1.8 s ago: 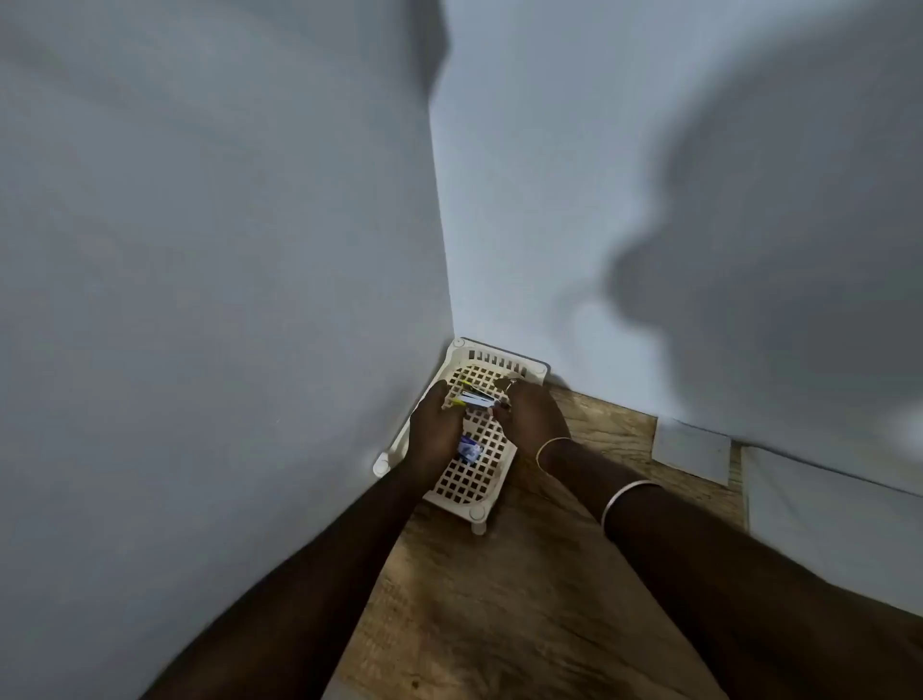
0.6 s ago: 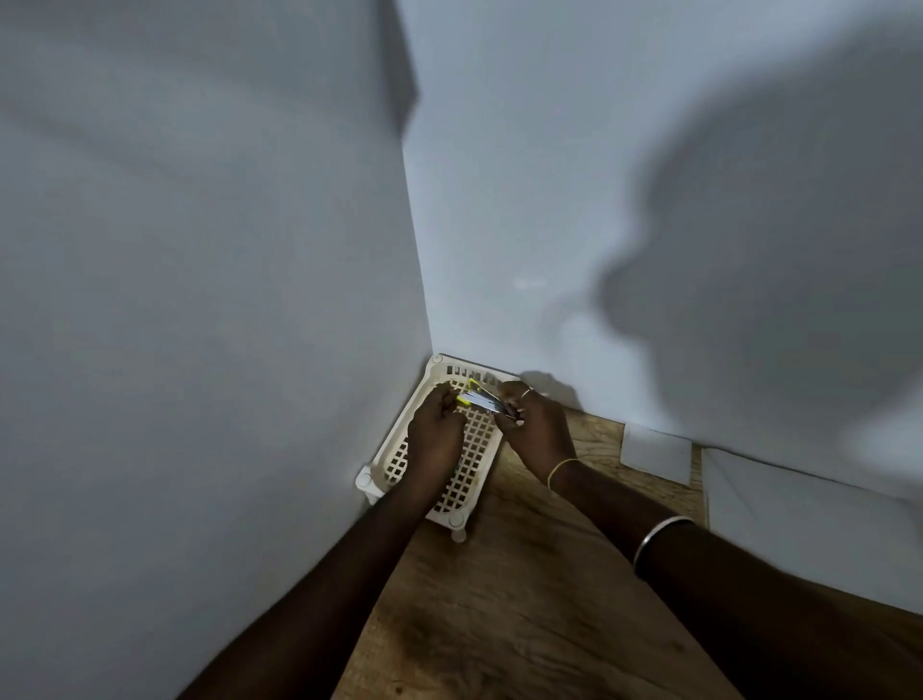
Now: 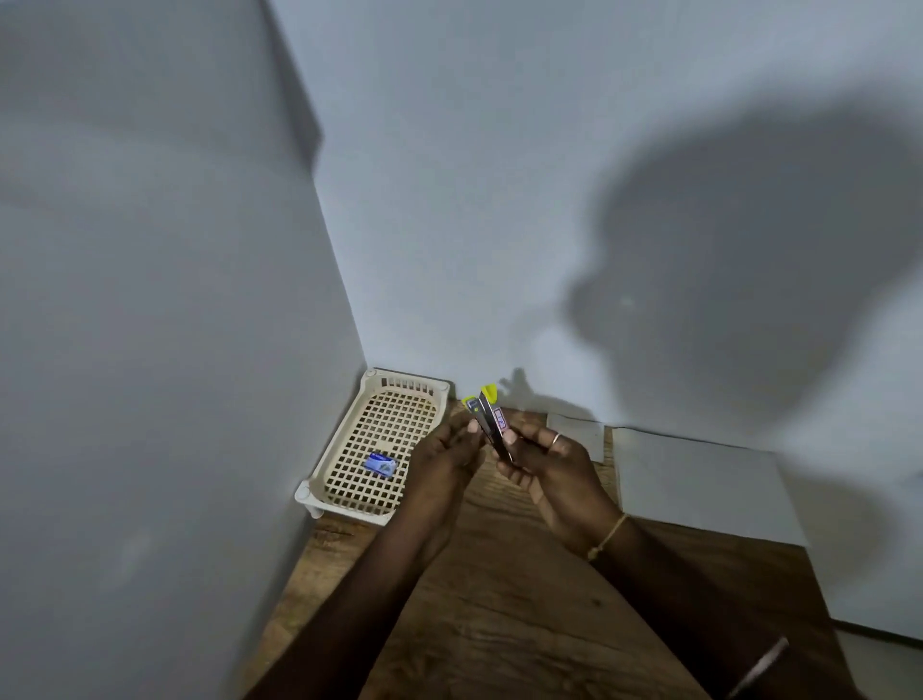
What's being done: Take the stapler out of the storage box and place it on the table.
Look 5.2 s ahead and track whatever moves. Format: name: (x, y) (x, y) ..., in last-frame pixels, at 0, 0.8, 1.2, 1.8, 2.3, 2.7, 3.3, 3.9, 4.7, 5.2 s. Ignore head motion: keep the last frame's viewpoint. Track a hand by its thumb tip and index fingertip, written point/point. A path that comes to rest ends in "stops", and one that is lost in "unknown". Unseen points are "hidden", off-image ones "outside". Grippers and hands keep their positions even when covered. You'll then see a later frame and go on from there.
yellow and silver stapler: (490, 421) (596, 460) (660, 477) (663, 499) (679, 531) (649, 523) (641, 525) (654, 510) (638, 436) (649, 448)
left hand: (482, 430)/(490, 417) (558, 441)/(569, 440) (557, 408)/(562, 405) (560, 424)/(569, 412) (582, 440)/(585, 417) (565, 440)/(575, 425) (560, 470)/(568, 443) (568, 449)/(582, 422) (542, 383)/(555, 371) (537, 380)/(543, 367)
right hand: (506, 438)/(498, 424) (573, 456)/(569, 442) (613, 462)/(622, 440) (657, 466)/(643, 457) (577, 416)/(549, 408) (566, 420)/(551, 422) (569, 445)/(573, 442) (609, 434)/(607, 440) (583, 427)/(587, 358) (592, 448)/(616, 388)

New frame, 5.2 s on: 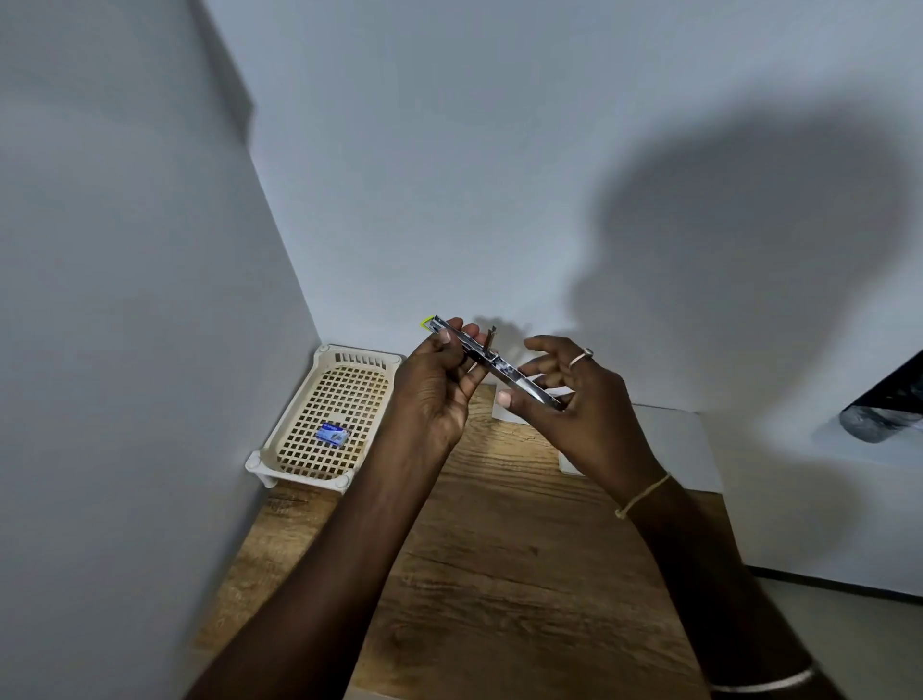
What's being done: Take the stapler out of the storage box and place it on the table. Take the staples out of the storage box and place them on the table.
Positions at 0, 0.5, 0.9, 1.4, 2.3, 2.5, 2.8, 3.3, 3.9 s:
yellow and silver stapler: (498, 367) (535, 385) (534, 501) (525, 571) (508, 569) (478, 560) stops
left hand: (462, 340)/(467, 327) (483, 374)/(472, 356) (493, 501)/(484, 483) (485, 581)/(477, 554) (473, 587)/(469, 548) (447, 540)/(442, 504) (346, 440)/(346, 422) (302, 445)/(311, 426) (323, 437)/(322, 413)
right hand: (501, 396)/(525, 341) (563, 396)/(580, 360) (560, 511)/(557, 486) (553, 590)/(552, 576) (536, 590)/(548, 559) (510, 523)/(521, 505) (420, 448)/(427, 434) (339, 440)/(346, 427) (360, 439)/(364, 409)

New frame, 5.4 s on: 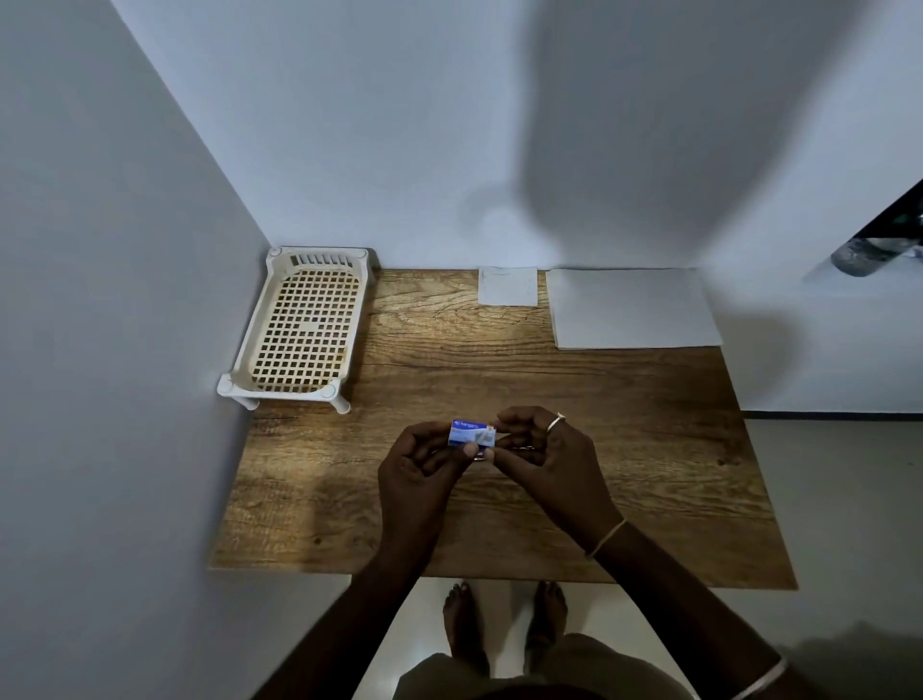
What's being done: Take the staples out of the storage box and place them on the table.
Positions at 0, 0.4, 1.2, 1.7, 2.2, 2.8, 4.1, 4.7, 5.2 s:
small blue staple box: (472, 433) (474, 431) (478, 433) (476, 440) (478, 444) (483, 450) (486, 438) (479, 439) (478, 444)
left hand: (473, 449)/(451, 425) (471, 440)/(458, 429) (474, 446)/(461, 415) (475, 452)/(463, 417) (477, 456)/(466, 420) (482, 463)/(472, 425) (482, 452)/(471, 411) (475, 452)/(464, 412) (475, 460)/(465, 422)
right hand: (488, 454)/(500, 419) (492, 448)/(503, 413) (509, 453)/(517, 409) (508, 439)/(511, 430) (515, 435)/(512, 429) (518, 455)/(514, 450) (513, 460)/(516, 440) (511, 448)/(509, 446) (505, 454)/(504, 459)

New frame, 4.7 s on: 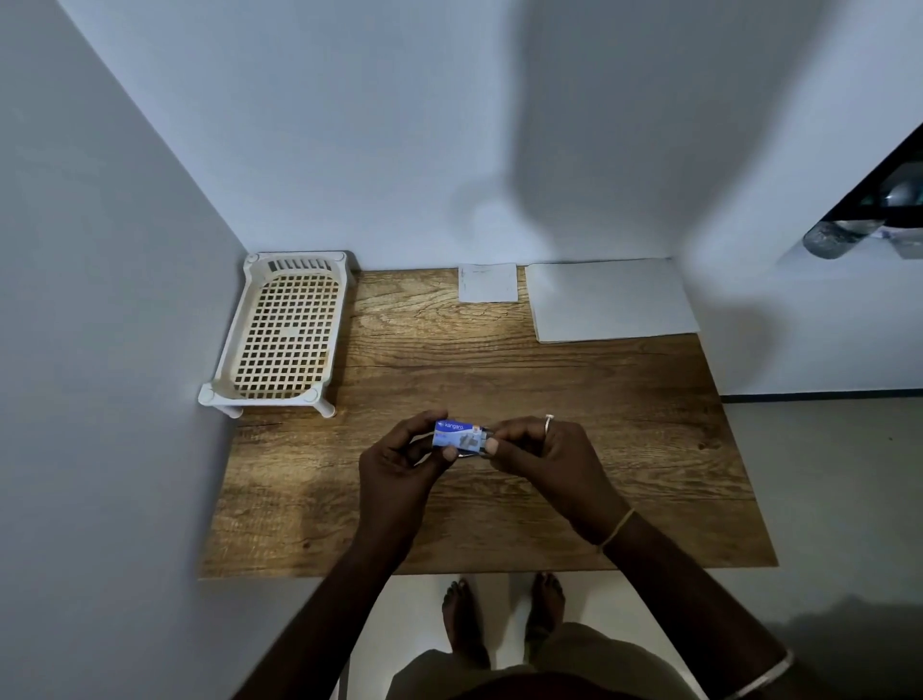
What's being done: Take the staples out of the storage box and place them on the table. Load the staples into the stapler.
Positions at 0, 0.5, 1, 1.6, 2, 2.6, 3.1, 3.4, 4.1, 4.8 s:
small blue staple box: (459, 436) (459, 440) (452, 445) (443, 486) (441, 505) (445, 507) stops
strip of staples: hidden hidden (486, 451) (504, 480) (488, 531) (481, 532) (487, 504) (484, 487) (482, 465) (480, 440)
left hand: (456, 449)/(444, 409) (458, 456)/(446, 419) (449, 460)/(437, 424) (441, 499)/(430, 467) (438, 516)/(427, 485) (454, 530)/(437, 484) (471, 522)/(476, 487) (477, 499)/(483, 477) (474, 474)/(478, 458) (472, 466)/(471, 431)
right hand: (492, 443)/(490, 441) (487, 449)/(486, 454) (497, 451)/(497, 464) (513, 482)/(515, 496) (497, 530)/(489, 512) (490, 531)/(480, 511) (491, 507)/(494, 496) (492, 488)/(497, 478) (491, 470)/(480, 450) (489, 448)/(489, 435)

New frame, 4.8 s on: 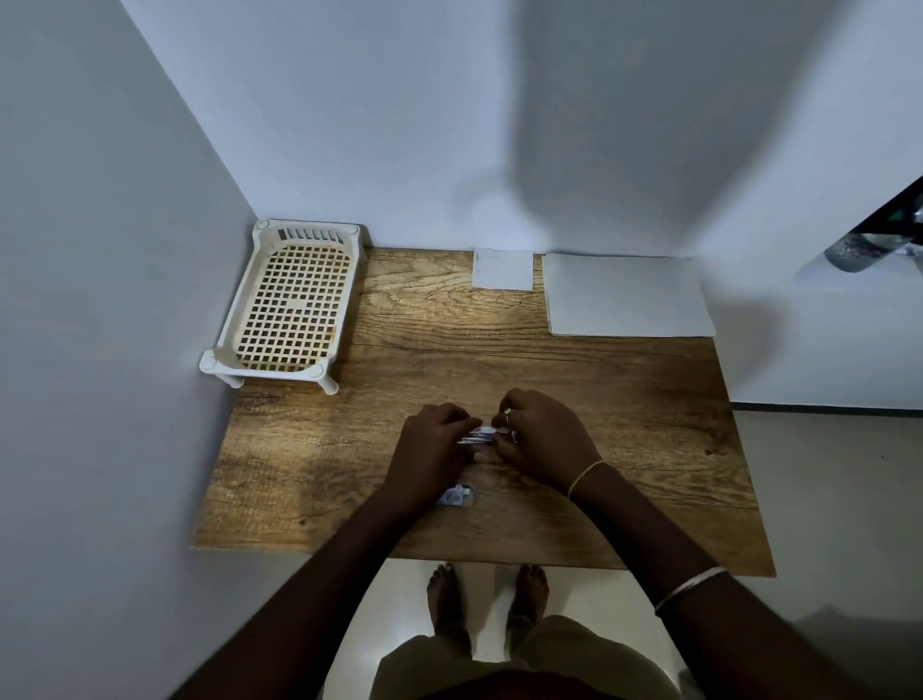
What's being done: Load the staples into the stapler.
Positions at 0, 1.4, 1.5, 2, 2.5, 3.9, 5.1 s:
yellow and silver stapler: (485, 437) (485, 437) (485, 437) (485, 429) (502, 345) (426, 350) (429, 362)
left hand: (476, 455)/(477, 419) (480, 442)/(483, 430) (478, 443)/(481, 429) (470, 434)/(472, 418) (480, 355)/(485, 341) (475, 343)/(480, 327) (488, 364)/(492, 350)
right hand: (495, 437)/(496, 425) (496, 430)/(496, 432) (495, 430)/(495, 433) (493, 432)/(493, 433) (496, 366)/(492, 357) (489, 362)/(481, 349) (488, 357)/(469, 333)

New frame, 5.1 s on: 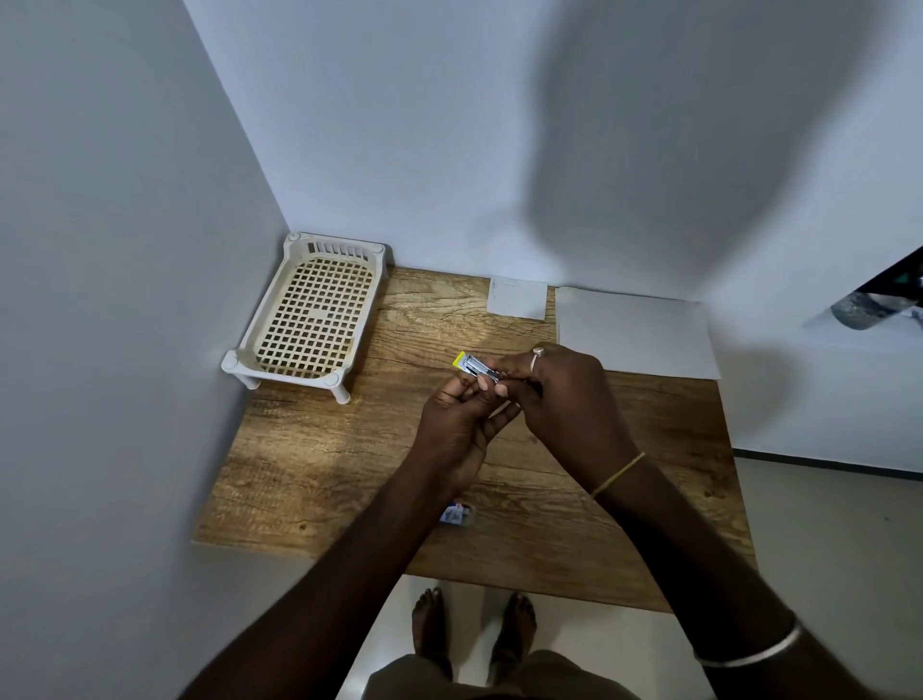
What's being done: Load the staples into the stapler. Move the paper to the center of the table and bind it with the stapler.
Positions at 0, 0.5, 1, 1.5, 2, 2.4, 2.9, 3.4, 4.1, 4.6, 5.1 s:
yellow and silver stapler: (487, 372) (505, 377) (514, 381) (500, 371) (509, 384) (510, 394) (513, 394) (510, 376) (534, 426) (527, 451) (524, 454)
left hand: (499, 387)/(504, 374) (488, 369)/(489, 354) (487, 371)/(492, 360) (485, 367)/(515, 362) (512, 375)/(529, 382) (506, 389)/(494, 378) (506, 393)/(493, 369) (499, 391)/(487, 344) (513, 447)/(513, 399) (510, 472)/(507, 427) (509, 478)/(503, 422)
right hand: (501, 380)/(485, 356) (503, 395)/(524, 350) (532, 380)/(544, 378) (499, 378)/(504, 356) (506, 401)/(501, 406) (508, 406)/(511, 419) (507, 405)/(502, 400) (514, 404)/(520, 372) (545, 447)/(540, 418) (536, 467)/(533, 448) (531, 472)/(536, 441)

